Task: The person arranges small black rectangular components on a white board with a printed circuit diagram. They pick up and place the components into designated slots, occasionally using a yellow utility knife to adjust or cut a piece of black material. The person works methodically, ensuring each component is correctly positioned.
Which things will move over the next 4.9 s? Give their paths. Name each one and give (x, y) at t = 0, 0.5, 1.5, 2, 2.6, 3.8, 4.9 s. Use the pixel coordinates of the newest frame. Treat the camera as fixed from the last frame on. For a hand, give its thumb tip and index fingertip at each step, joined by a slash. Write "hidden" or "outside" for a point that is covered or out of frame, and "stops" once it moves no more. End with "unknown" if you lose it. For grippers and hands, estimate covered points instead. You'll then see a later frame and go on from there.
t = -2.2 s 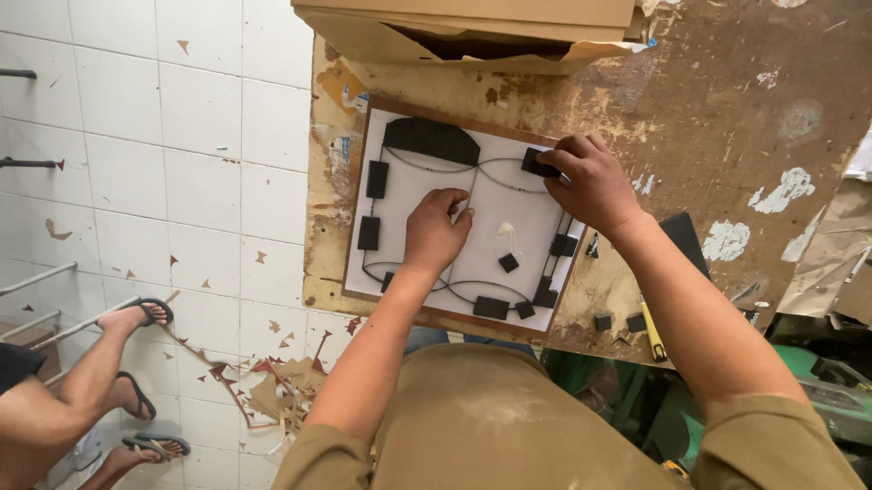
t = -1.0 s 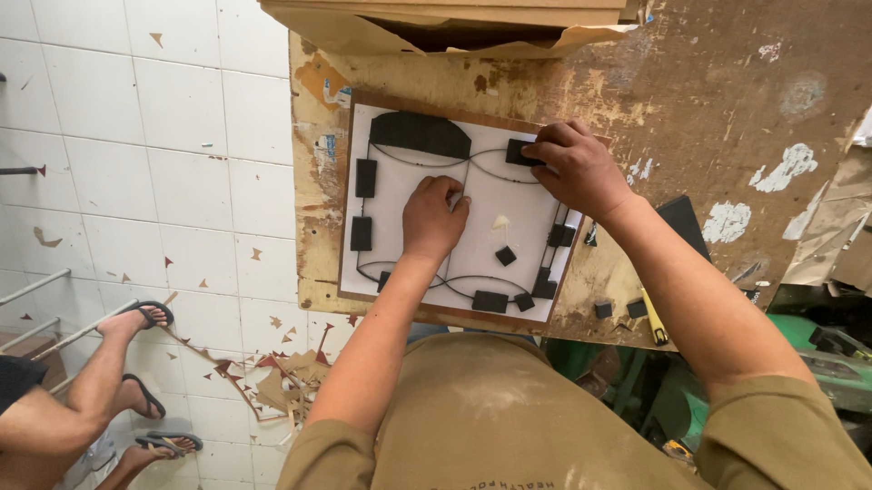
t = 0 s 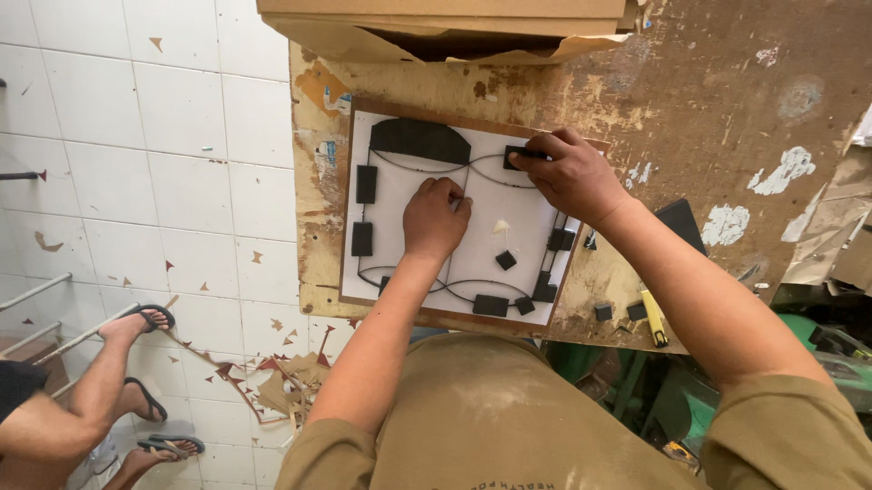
right hand: (529, 168)/(518, 164) (523, 164)/(515, 162) (523, 163)/(504, 160) (529, 167)/(517, 161) (560, 166)/(558, 149) (524, 168)/(525, 170) (522, 162)/(523, 166)

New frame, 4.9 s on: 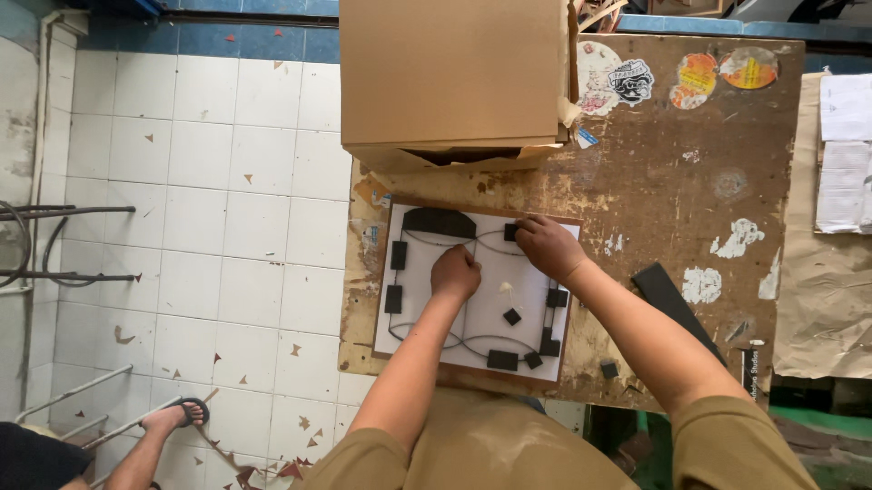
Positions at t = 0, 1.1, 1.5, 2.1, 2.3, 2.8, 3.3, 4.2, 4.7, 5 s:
long black foam strip: (677, 313) (677, 313) (677, 313) (672, 296) (627, 285) (478, 344) (482, 321) outside outside outside
yellow utility knife: (657, 371) (657, 371) (657, 371) (657, 371) (653, 364) (644, 349) (709, 346) outside outside outside
left hand: (475, 264)/(472, 264) (389, 275)/(386, 266) (394, 287)/(392, 275) (491, 320)/(495, 308) (566, 348)/(558, 317) (506, 349)/(506, 331) (528, 372)/(500, 305) outside outside outside
right hand: (518, 233)/(519, 237) (594, 387)/(588, 390) (598, 378)/(594, 377) (674, 332)/(702, 305) (626, 339)/(663, 311) (642, 363)/(654, 351) (691, 356)/(707, 352) outside outside outside

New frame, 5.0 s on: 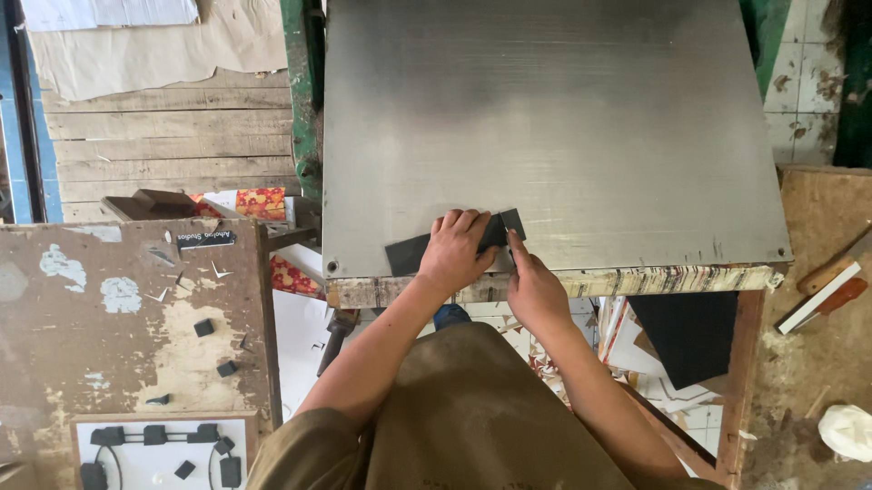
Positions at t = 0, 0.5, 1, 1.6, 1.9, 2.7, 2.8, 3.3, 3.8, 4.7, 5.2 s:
long black foam strip: (454, 242) (455, 240) (455, 241) (454, 241) (455, 239) (456, 238) (456, 238) (454, 241) (440, 238) (164, 334) (132, 346)
yellow utility knife: (514, 250) (512, 250) (507, 249) (506, 250) (512, 263) (511, 248) (509, 248) (509, 254) (528, 306) (429, 223) (356, 288)
small black rectangular foam offcut: hidden hidden hidden hidden hidden hidden hidden hidden (512, 227) (419, 235) (346, 304)
left hand: (493, 252)/(487, 215) (494, 254)/(491, 214) (494, 254)/(489, 214) (496, 253)/(488, 214) (494, 252)/(487, 214) (494, 251)/(487, 212) (493, 251)/(487, 213) (495, 253)/(493, 210) (490, 247)/(506, 217) (224, 310)/(193, 281) (168, 320)/(142, 295)
right hand: (516, 275)/(510, 229) (516, 273)/(508, 230) (515, 269)/(506, 223) (516, 272)/(506, 226) (520, 292)/(510, 248) (517, 273)/(511, 230) (516, 270)/(509, 228) (515, 275)/(504, 231) (537, 326)/(521, 280) (428, 236)/(416, 224) (352, 308)/(350, 289)

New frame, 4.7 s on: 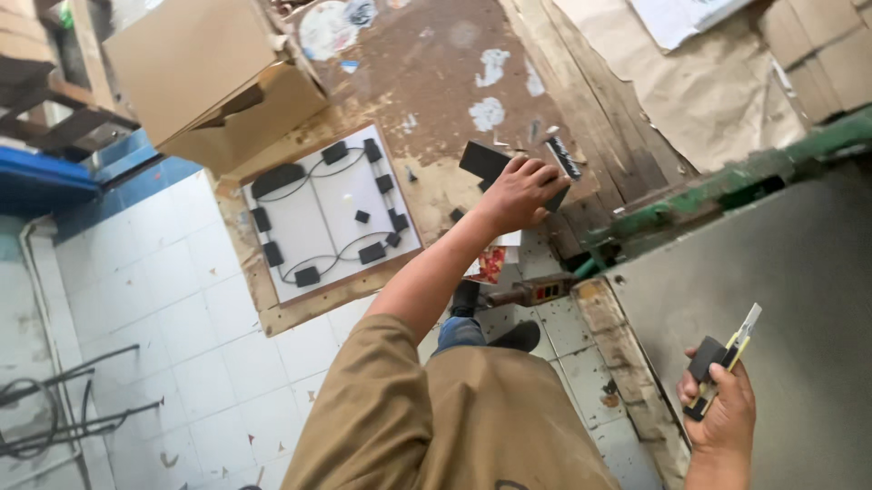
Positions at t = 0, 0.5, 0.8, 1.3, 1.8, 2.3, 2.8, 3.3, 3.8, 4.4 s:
long black foam strip: (512, 176) (450, 143) stops
yellow utility knife: (723, 365) (611, 314) (535, 244) (508, 239) (512, 244) (525, 251) (478, 188) (419, 189) (399, 186) (385, 207)
curved black foam piece with shiny backing: (277, 178) (277, 178) (277, 178) (282, 180) (304, 107) (354, 96) (336, 171) (369, 181) (346, 187) (319, 231)
small black rectangular foam offcut: (707, 359) (591, 311) (513, 252) (486, 243) (493, 249) (507, 252) (468, 199) hidden hidden (460, 192)
left hand: (540, 210)/(569, 181) (480, 159)/(495, 134) (457, 214)/(467, 210) (283, 189)/(290, 164) (308, 115)/(309, 109) (363, 108)/(364, 100) (341, 188)/(341, 176) (355, 196)/(356, 185) (334, 204)/(336, 195) (286, 245)/(277, 197)
right hand: (709, 368)/(707, 349) (587, 316)/(598, 306) (514, 266)/(524, 247) (492, 257)/(495, 238) (496, 256)/(500, 243) (509, 256)/(514, 245) (468, 207)/(477, 188) (422, 189)/(409, 191) (398, 200)/(391, 192) (379, 224)/(379, 217)

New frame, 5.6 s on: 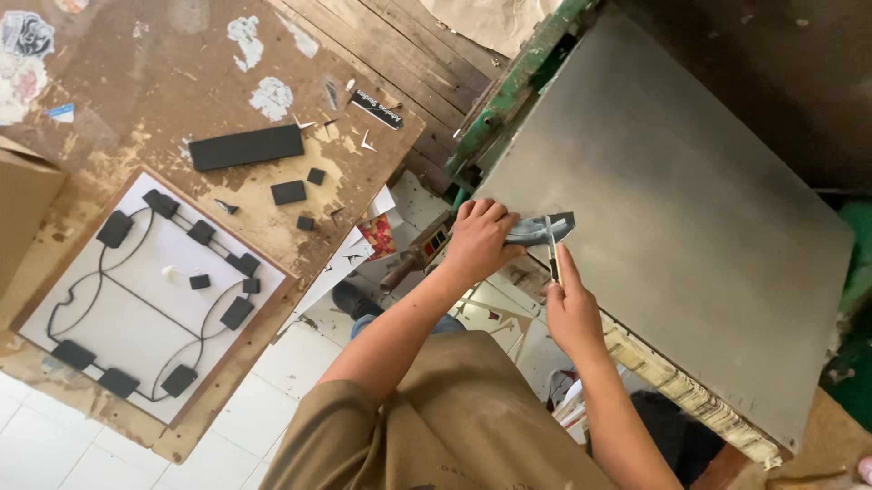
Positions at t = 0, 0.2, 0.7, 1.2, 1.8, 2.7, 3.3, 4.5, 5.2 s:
yellow utility knife: (555, 261) (560, 254) (559, 250) (553, 240) (553, 249) (604, 268) (482, 231) (122, 108) (30, 278)
curved black foam piece with shiny backing: (525, 230) (532, 229) (530, 227) (530, 227) (529, 226) (524, 228) (451, 250) (32, 360) (64, 328)
tapered black foam offcut with shiny backing: hidden hidden hidden hidden hidden (557, 227) (490, 240) (174, 116) (160, 119)
left hand: (523, 255)/(518, 219) (528, 254)/(523, 219) (523, 253)/(521, 221) (526, 251)/(523, 221) (525, 244)/(523, 220) (518, 245)/(520, 219) (461, 270)/(449, 236) (46, 355)/(16, 358) (36, 335)/(71, 333)
right hand: (555, 286)/(562, 244) (557, 281)/(558, 238) (559, 279)/(559, 234) (554, 265)/(547, 223) (555, 277)/(546, 233) (578, 298)/(593, 245) (494, 266)/(481, 208) (179, 123)/(159, 96) (110, 290)/(102, 280)

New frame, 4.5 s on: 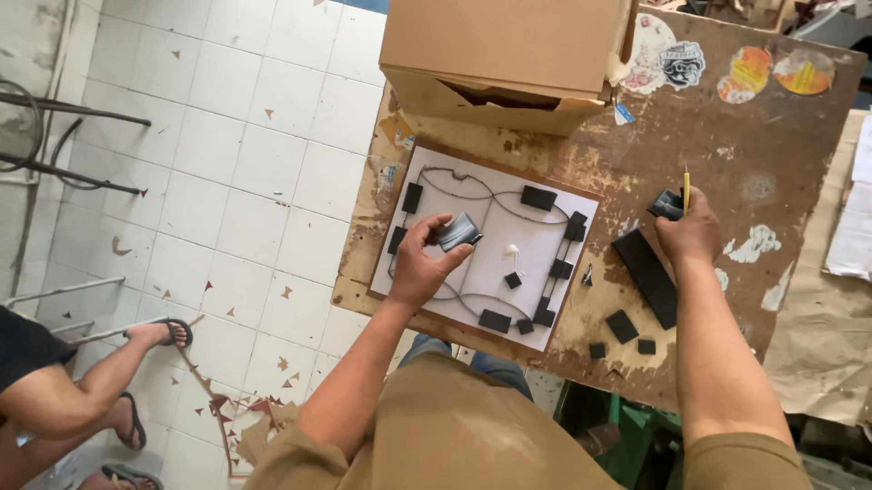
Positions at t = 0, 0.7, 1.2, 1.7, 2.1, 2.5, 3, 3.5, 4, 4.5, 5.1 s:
yellow utility knife: (685, 193) (534, 210) (516, 159) (505, 167) (495, 171) (550, 198) (584, 229) (588, 225) (627, 202) (615, 193) (615, 193)
curved black foam piece with shiny backing: (458, 233) (470, 219) (462, 169) (468, 172) (464, 174) (459, 166) (473, 178) (469, 173) stops
left hand: (468, 246)/(450, 213) (464, 209)/(454, 210) (454, 144)/(444, 165) (455, 166)/(452, 174) (449, 167)/(445, 176) (443, 162)/(448, 153) (464, 183)/(464, 185) (466, 186)/(468, 180) (437, 177)/(443, 165) (441, 173)/(437, 151) (438, 177)/(435, 152)
right hand: (666, 216)/(682, 187) (504, 229)/(510, 217) (484, 170)/(490, 168) (480, 180)/(484, 172) (479, 184)/(484, 177) (527, 208)/(529, 198) (562, 238)/(560, 229) (573, 235)/(575, 226) (648, 210)/(659, 188) (487, 183)/(485, 167) (470, 181)/(473, 164)

